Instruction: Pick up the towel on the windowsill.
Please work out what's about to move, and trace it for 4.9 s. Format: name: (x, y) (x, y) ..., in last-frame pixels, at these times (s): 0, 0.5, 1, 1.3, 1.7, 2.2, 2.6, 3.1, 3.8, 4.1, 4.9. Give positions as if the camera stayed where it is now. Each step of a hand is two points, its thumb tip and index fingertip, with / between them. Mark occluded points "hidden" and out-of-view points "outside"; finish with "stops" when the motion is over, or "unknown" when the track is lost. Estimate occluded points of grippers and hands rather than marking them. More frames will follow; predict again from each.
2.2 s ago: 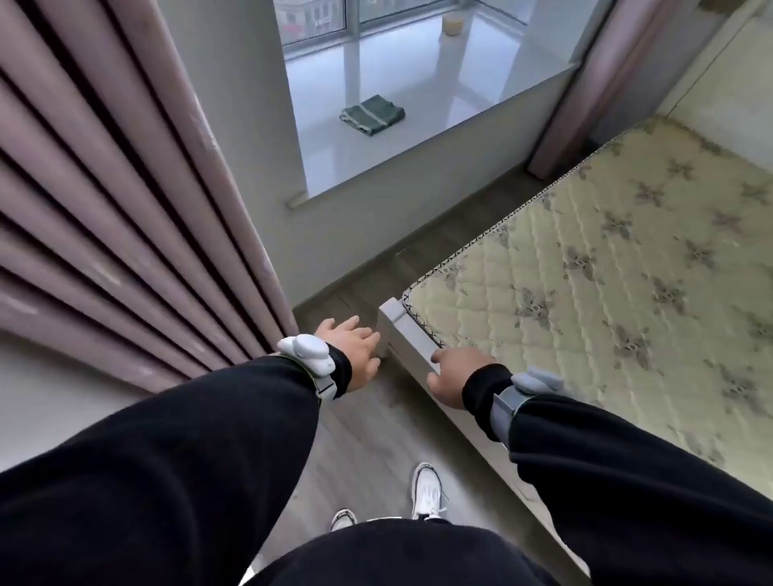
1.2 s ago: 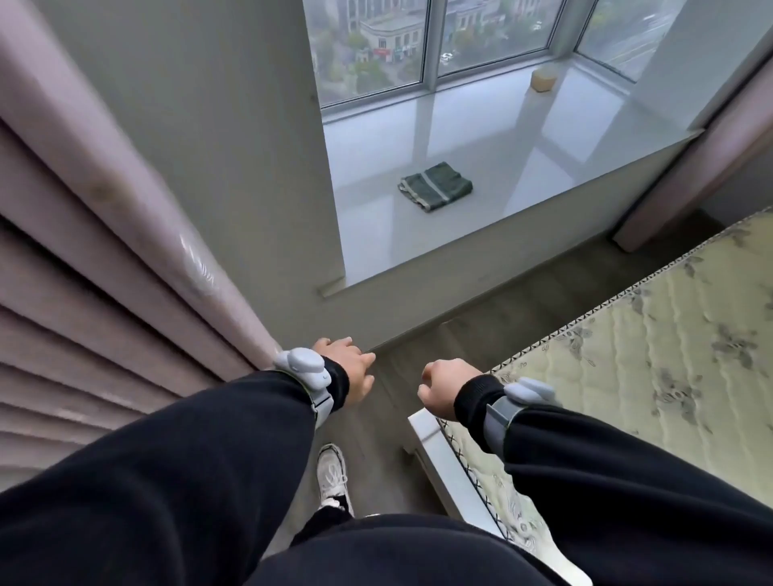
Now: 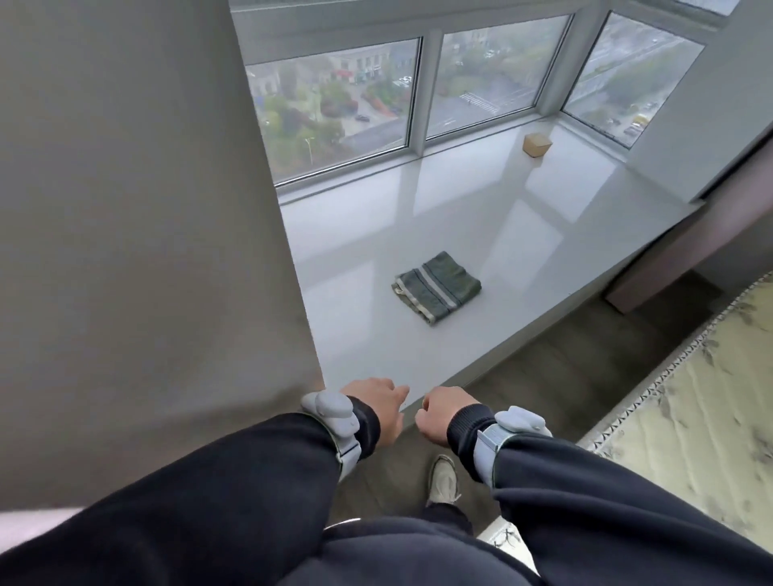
green striped towel: (437, 286) (437, 286) (437, 286) (437, 286) (437, 286) (437, 286) (435, 284) (444, 269) (459, 242) (472, 255) (468, 237)
left hand: (400, 413)/(398, 393) (449, 323)/(438, 319) (435, 317)/(426, 318) (424, 301)/(418, 304) (442, 297)/(434, 303) (474, 290)/(465, 287) (481, 298)/(468, 291) (477, 242)/(470, 245) (465, 208)/(472, 204) (470, 195)/(463, 206) (454, 177)/(464, 182)
right hand: (424, 416)/(429, 422) (489, 321)/(486, 328) (489, 306)/(488, 316) (483, 291)/(489, 300) (483, 277)/(492, 283) (490, 279)/(480, 285) (490, 282)/(477, 284) (488, 231)/(505, 226) (474, 213)/(460, 212) (462, 209)/(472, 214) (475, 191)/(468, 183)

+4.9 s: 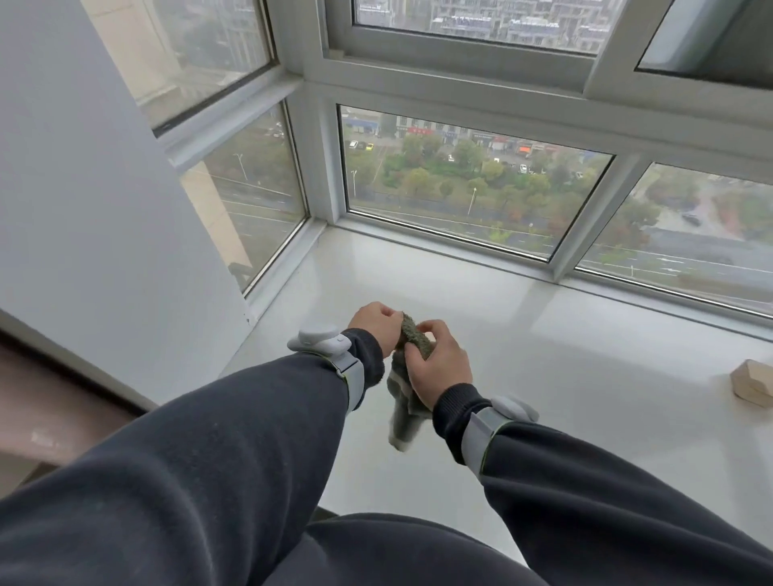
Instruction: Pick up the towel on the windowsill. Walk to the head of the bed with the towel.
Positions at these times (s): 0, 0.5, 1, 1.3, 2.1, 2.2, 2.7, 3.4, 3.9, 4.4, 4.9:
green striped towel: (405, 387) (380, 395) (226, 439) (192, 459) (95, 534) (80, 536) outside outside outside outside hidden
left hand: (402, 312)/(405, 325) (366, 331)/(371, 334) (171, 390)/(184, 401) (126, 407)/(136, 421) outside outside outside outside outside outside unknown
right hand: (410, 344)/(417, 331) (369, 347)/(367, 333) (169, 403)/(168, 397) (114, 421)/(120, 416) outside outside outside outside outside outside unknown

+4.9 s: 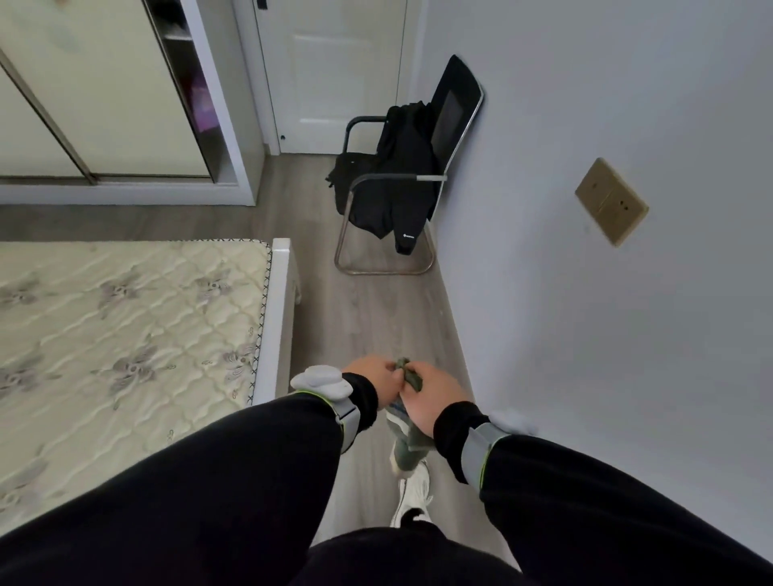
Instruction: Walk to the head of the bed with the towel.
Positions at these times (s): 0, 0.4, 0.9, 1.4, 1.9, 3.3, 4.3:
green striped towel: (406, 435) (408, 310) (367, 234) (315, 172) (316, 133) (223, 101) (111, 82)
left hand: (400, 370)/(395, 381) (393, 266)/(389, 268) (348, 203)/(350, 204) (294, 150)/(295, 161) (295, 118)/(296, 128) (189, 93)/(196, 104) (80, 80)/(88, 84)
right hand: (401, 378)/(397, 375) (398, 275)/(392, 275) (356, 207)/(351, 209) (305, 146)/(305, 149) (301, 113)/(299, 118) (199, 86)/(196, 92) (82, 73)/(83, 79)

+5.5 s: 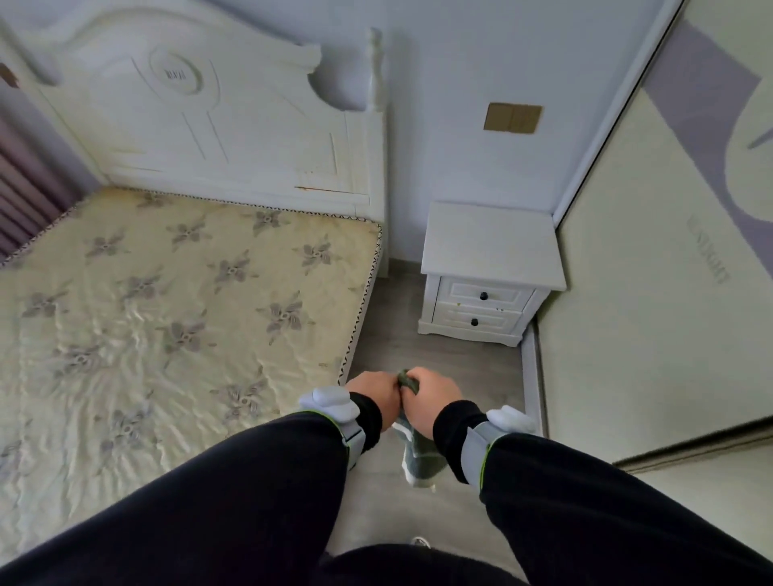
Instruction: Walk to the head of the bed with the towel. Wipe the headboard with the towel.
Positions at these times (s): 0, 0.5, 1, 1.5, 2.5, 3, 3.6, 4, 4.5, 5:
green striped towel: (418, 445) (401, 316) (367, 224) (377, 182) (336, 127) (348, 123) (379, 91) (376, 66) stops
left hand: (391, 386)/(388, 391) (383, 279)/(381, 290) (351, 192)/(351, 204) (360, 160)/(361, 170) (318, 106)/(318, 116) (330, 101)/(330, 112) (355, 47)/(361, 46) (357, 46)/(359, 23) stops
right hand: (405, 386)/(402, 389) (391, 277)/(390, 284) (358, 192)/(359, 197) (368, 157)/(368, 163) (323, 99)/(326, 105) (337, 95)/(339, 100) (377, 62)/(380, 67) (376, 26)/(379, 24) (377, 26)/(373, 20) (375, 26)/(369, 23)

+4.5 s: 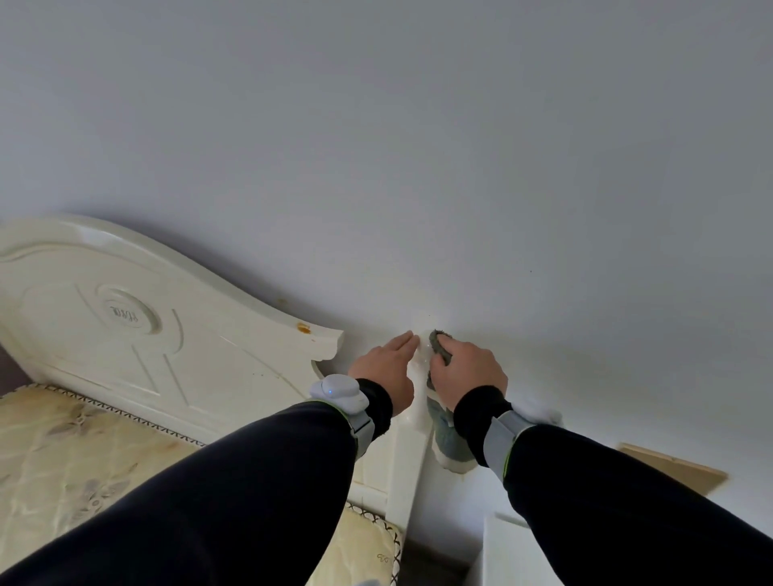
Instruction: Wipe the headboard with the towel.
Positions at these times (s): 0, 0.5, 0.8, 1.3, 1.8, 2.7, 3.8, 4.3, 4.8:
green striped towel: (446, 423) (442, 418) (437, 416) (447, 417) (434, 415) (445, 416) (439, 424) (384, 456) (335, 417)
left hand: (399, 372)/(417, 329) (402, 366)/(417, 329) (402, 366)/(415, 337) (395, 372)/(406, 345) (390, 375)/(400, 351) (377, 383)/(385, 364) (361, 396)/(372, 374) (292, 389)/(307, 358) (269, 356)/(278, 305)
right hand: (442, 350)/(434, 329) (438, 351)/(427, 334) (437, 350)/(426, 332) (440, 346)/(429, 327) (434, 350)/(425, 339) (438, 349)/(428, 326) (434, 357)/(423, 325) (366, 389)/(358, 355) (313, 365)/(302, 332)

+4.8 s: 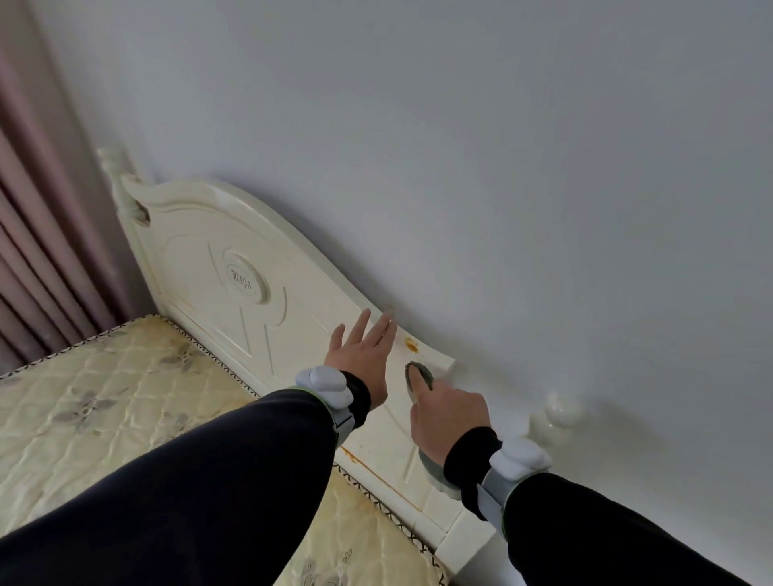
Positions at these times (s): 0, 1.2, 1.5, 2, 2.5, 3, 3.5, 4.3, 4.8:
green striped towel: (432, 462) (433, 441) (423, 443) (430, 437) stops
left hand: (371, 367)/(391, 315) (368, 372)/(393, 318) (370, 373)/(395, 320) (367, 374)/(395, 320) (366, 375)/(395, 319) (365, 375)/(394, 319) (380, 370)/(395, 320) (396, 355)/(395, 319) (391, 354)/(394, 319)
right hand: (418, 394)/(412, 352) (426, 379)/(423, 343) (425, 367)/(427, 340) (424, 360)/(425, 347) (430, 361)/(428, 349) (427, 364)/(424, 343) (425, 360)/(422, 341) (431, 362)/(431, 350) (415, 367)/(425, 353)

